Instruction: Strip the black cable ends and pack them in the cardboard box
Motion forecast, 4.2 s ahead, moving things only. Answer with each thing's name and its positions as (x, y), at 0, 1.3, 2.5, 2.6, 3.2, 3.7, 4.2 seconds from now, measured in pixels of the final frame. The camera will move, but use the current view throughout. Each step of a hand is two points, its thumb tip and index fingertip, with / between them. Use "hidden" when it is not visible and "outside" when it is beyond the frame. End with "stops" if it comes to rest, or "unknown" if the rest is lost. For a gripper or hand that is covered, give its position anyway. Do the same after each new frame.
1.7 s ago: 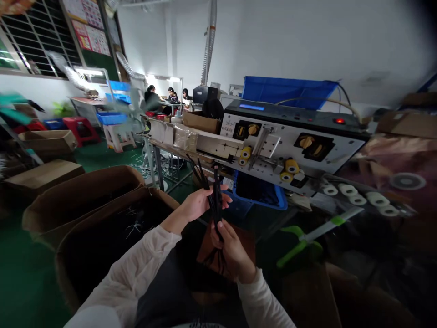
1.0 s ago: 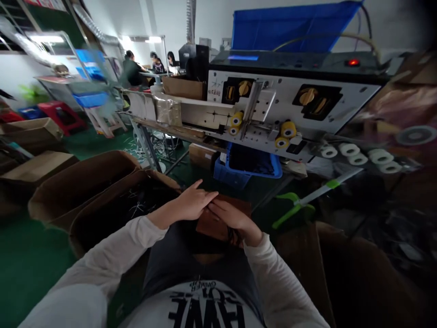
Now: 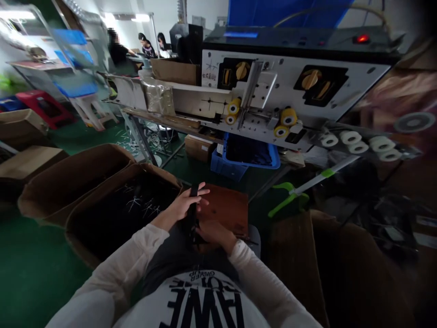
bundle of short black cables: (195, 217) (205, 218) (203, 214) (202, 214) (203, 215) (206, 209) (205, 214)
left hand: (201, 199)/(205, 186) (206, 218)/(204, 219) (203, 217)/(201, 206) (202, 218)/(201, 206) (204, 211)/(204, 210) (207, 207)/(205, 208) (206, 214)/(206, 211)
right hand: (197, 228)/(197, 221) (206, 212)/(201, 206) (205, 220)/(198, 212) (206, 221)/(199, 216) (209, 221)/(206, 220) (211, 210)/(208, 206) (210, 209)/(209, 207)

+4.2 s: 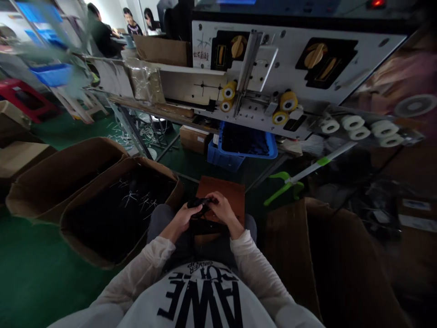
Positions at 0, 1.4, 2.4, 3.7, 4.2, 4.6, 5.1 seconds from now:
bundle of short black cables: (201, 207) (205, 203) (268, 201) hidden hidden hidden hidden
left hand: (203, 207)/(202, 204) (209, 210)/(210, 204) (258, 207)/(256, 211) unknown
right hand: (207, 202)/(206, 200) (214, 205)/(215, 208) (299, 220)/(280, 211) unknown

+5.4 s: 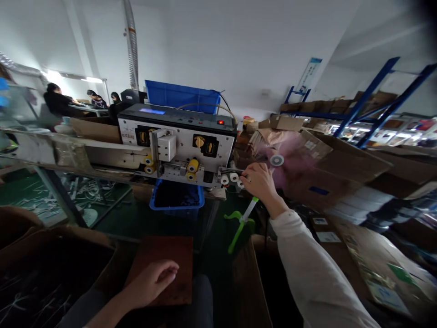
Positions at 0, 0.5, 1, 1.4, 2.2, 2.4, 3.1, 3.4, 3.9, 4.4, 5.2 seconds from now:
long black cable: (240, 174) (239, 173) (239, 175) (251, 171) (269, 187) (269, 186) (352, 237) (348, 233) (248, 266) (225, 277) (186, 272)
left hand: (175, 274)/(179, 271) (178, 283)/(182, 281) (176, 286)/(180, 286) (183, 228)/(185, 228) (206, 144)/(191, 146) (209, 146)/(200, 145) (182, 251)/(179, 253) (214, 262)/(218, 262) (241, 248)/(248, 253) (179, 233)/(184, 233) (159, 235)/(169, 234)
right hand: (243, 178)/(243, 177) (241, 175)/(244, 176) (241, 177)/(242, 176) (252, 170)/(254, 168) (268, 191)/(266, 188) (271, 189)/(270, 188) (352, 232)/(353, 242) (355, 241)/(357, 249) (253, 276)/(257, 282) (269, 318)/outside (212, 294)/(208, 281)

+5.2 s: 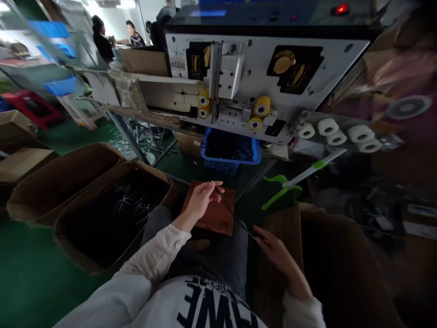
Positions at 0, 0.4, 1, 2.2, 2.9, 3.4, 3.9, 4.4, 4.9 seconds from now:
long black cable: (236, 217) (217, 199) (221, 200) (222, 202) (219, 208) (215, 197) (222, 209) (224, 219) (221, 220)
red-handled snips: hidden hidden hidden hidden (291, 150) (298, 156) (306, 163) (245, 216) (246, 214)
left hand: (214, 182)/(222, 183) (204, 174)/(212, 174) (210, 175)/(212, 174) (205, 173)/(209, 171) (215, 194)/(210, 187) (200, 178)/(193, 174) (208, 188)/(204, 169) (227, 209)/(232, 182) (225, 211)/(230, 184)
right hand: (256, 239)/(252, 228) (227, 210)/(220, 211) (240, 218)/(235, 223) (239, 218)/(235, 221) (284, 153)/(286, 149) (279, 145)/(282, 142) (297, 160)/(297, 161) (230, 217)/(230, 215) (229, 214)/(232, 215)

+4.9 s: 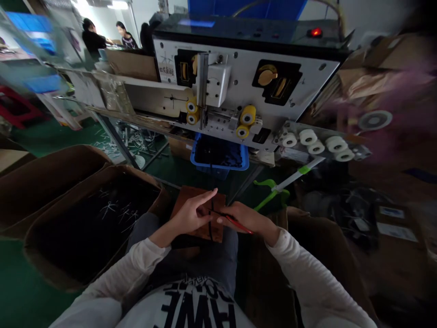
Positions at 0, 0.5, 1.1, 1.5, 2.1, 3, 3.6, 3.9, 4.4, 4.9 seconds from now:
long black cable: (210, 228) (252, 240) (252, 240) (255, 224) (260, 200) (391, 159) (361, 151) (346, 151) (354, 156) (356, 158)
red-handled snips: (234, 221) (267, 234) (289, 168) (285, 154) hidden hidden hidden hidden hidden hidden
left hand: (213, 218)/(219, 191) (222, 182)/(226, 158) (225, 169)/(223, 157) (222, 169)/(218, 159) (238, 182)/(238, 181) (272, 190)/(268, 192) (344, 168)/(328, 152) (344, 168)/(330, 148) (326, 166)/(324, 144) (319, 166)/(316, 146)
right hand: (217, 222)/(220, 222) (253, 225)/(249, 223) (290, 170)/(288, 168) (277, 155)/(273, 154) (272, 200)/(259, 203) (416, 155)/(403, 160) (384, 144)/(373, 151) (376, 147)/(361, 152) (375, 151)/(374, 164) (379, 153)/(375, 166)

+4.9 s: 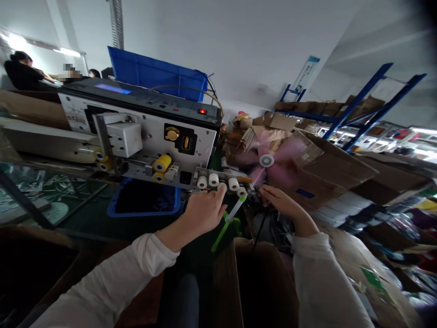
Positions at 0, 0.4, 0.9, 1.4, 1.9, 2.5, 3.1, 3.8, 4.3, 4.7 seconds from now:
long black cable: (258, 191) (255, 192) (254, 187) (257, 192) (251, 180) (253, 177) (190, 173) stops
left hand: (224, 206)/(222, 188) (218, 210)/(212, 186) (211, 203)/(209, 182) (202, 197)/(201, 177) (199, 189)/(192, 172) (190, 184)/(180, 171) (159, 218)/(166, 216) (123, 192)/(135, 175) (142, 193)/(159, 172) (147, 190)/(159, 176)
right hand: (259, 190)/(262, 199) (258, 191)/(257, 201) (253, 189)/(255, 195) (257, 194)/(258, 201) (252, 188)/(251, 178) (255, 179)/(254, 172) (188, 173)/(190, 174) stops

